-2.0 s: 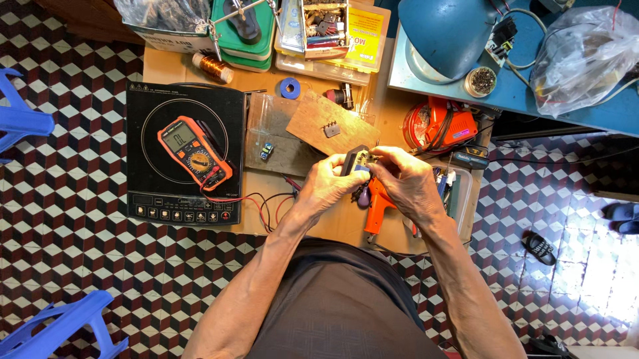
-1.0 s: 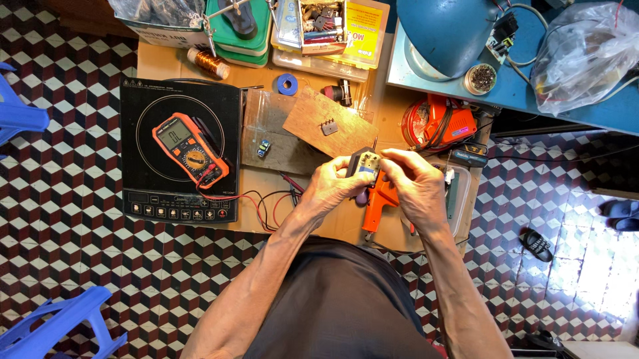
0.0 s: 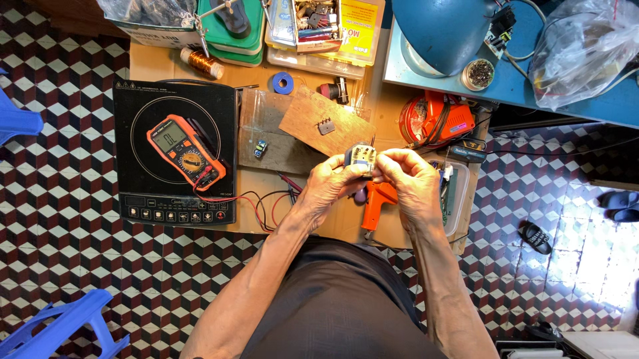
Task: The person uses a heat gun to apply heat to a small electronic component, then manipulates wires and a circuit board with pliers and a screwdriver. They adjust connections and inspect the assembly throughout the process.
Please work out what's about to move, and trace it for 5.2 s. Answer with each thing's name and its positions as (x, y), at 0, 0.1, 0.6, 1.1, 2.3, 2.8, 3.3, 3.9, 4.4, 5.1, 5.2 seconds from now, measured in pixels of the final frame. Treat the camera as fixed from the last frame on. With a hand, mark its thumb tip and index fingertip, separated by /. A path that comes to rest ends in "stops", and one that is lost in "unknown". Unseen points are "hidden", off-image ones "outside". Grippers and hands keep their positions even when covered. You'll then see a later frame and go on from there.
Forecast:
small black transformer with blue winding: (361, 159) (360, 158) (357, 158) (355, 159) (348, 153) (356, 157) (355, 159) (302, 148) (286, 181) (295, 192) (297, 188)
purple-handled screwdriver: (360, 193) (360, 193) (360, 193) (360, 193) (360, 193) (360, 193) (360, 193) (360, 193) (360, 193) (360, 193) (371, 164)
left hand: (361, 166)/(363, 161) (359, 166)/(362, 160) (359, 167)/(357, 160) (366, 173)/(355, 153) (359, 170)/(347, 145) (365, 174)/(352, 149) (366, 174)/(352, 149) (306, 156)/(298, 142) (290, 189)/(282, 176) (301, 199)/(294, 186) (303, 200)/(298, 186)
right hand: (383, 160)/(381, 155) (381, 162)/(379, 156) (381, 161)/(379, 154) (373, 162)/(370, 157) (364, 158)/(364, 154) (372, 171)/(367, 161) (369, 171)/(364, 161) (452, 205)/(443, 216) (346, 219)/(349, 217) (375, 151)/(377, 155) (367, 139)/(373, 142)

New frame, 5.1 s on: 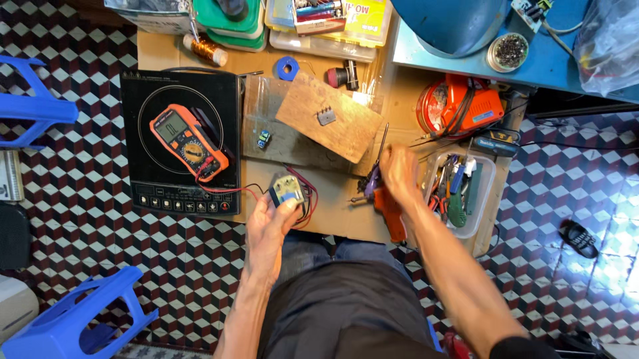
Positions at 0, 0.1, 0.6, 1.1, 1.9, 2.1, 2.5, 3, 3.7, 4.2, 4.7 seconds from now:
small black transformer with blue winding: (287, 192) (288, 189) (309, 172) (356, 137) (352, 130) (352, 128) (352, 128) (353, 129) (346, 130) stops
purple-handled screwdriver: (375, 172) (374, 166) (392, 148) (429, 192) (409, 169) (409, 167) (407, 167) (404, 168) (412, 164) (413, 163) (414, 170)
left hand: (290, 201)/(288, 186) (292, 203)/(290, 186) (312, 187)/(307, 169) (356, 150)/(358, 136) (352, 142)/(355, 126) (352, 142)/(354, 126) (353, 143)/(355, 127) (355, 144)/(354, 127) (355, 147)/(348, 126) (357, 147)/(351, 127) (355, 145)/(347, 122)
right hand: (387, 148)/(389, 151) (380, 134)/(387, 137) (399, 151)/(404, 146) (416, 199)/(403, 202) (419, 182)/(429, 175) (419, 180)/(427, 173) (417, 178)/(425, 172) (410, 181)/(420, 172) (421, 177)/(427, 166) (422, 175)/(434, 168) (409, 190)/(423, 165)

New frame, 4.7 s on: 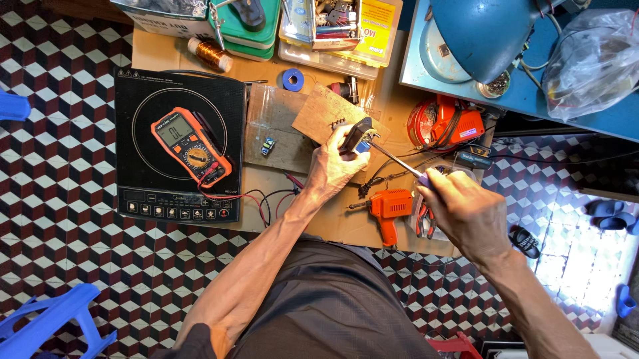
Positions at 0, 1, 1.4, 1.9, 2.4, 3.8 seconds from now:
small black transformer with blue winding: (358, 137) (356, 134) (361, 135) (360, 137) (354, 135) (369, 151)
purple-handled screwdriver: (421, 177) (413, 181) (416, 187) (416, 186) (407, 185) (409, 206)
left hand: (366, 155)/(357, 133) (362, 153)/(357, 123) (366, 155)/(360, 129) (366, 156)/(360, 129) (363, 154)/(356, 128) (373, 168)/(367, 133)
right hand: (422, 194)/(434, 173) (414, 196)/(422, 177) (416, 199)/(420, 184) (413, 195)/(427, 184) (402, 194)/(411, 178) (389, 177)/(387, 193)

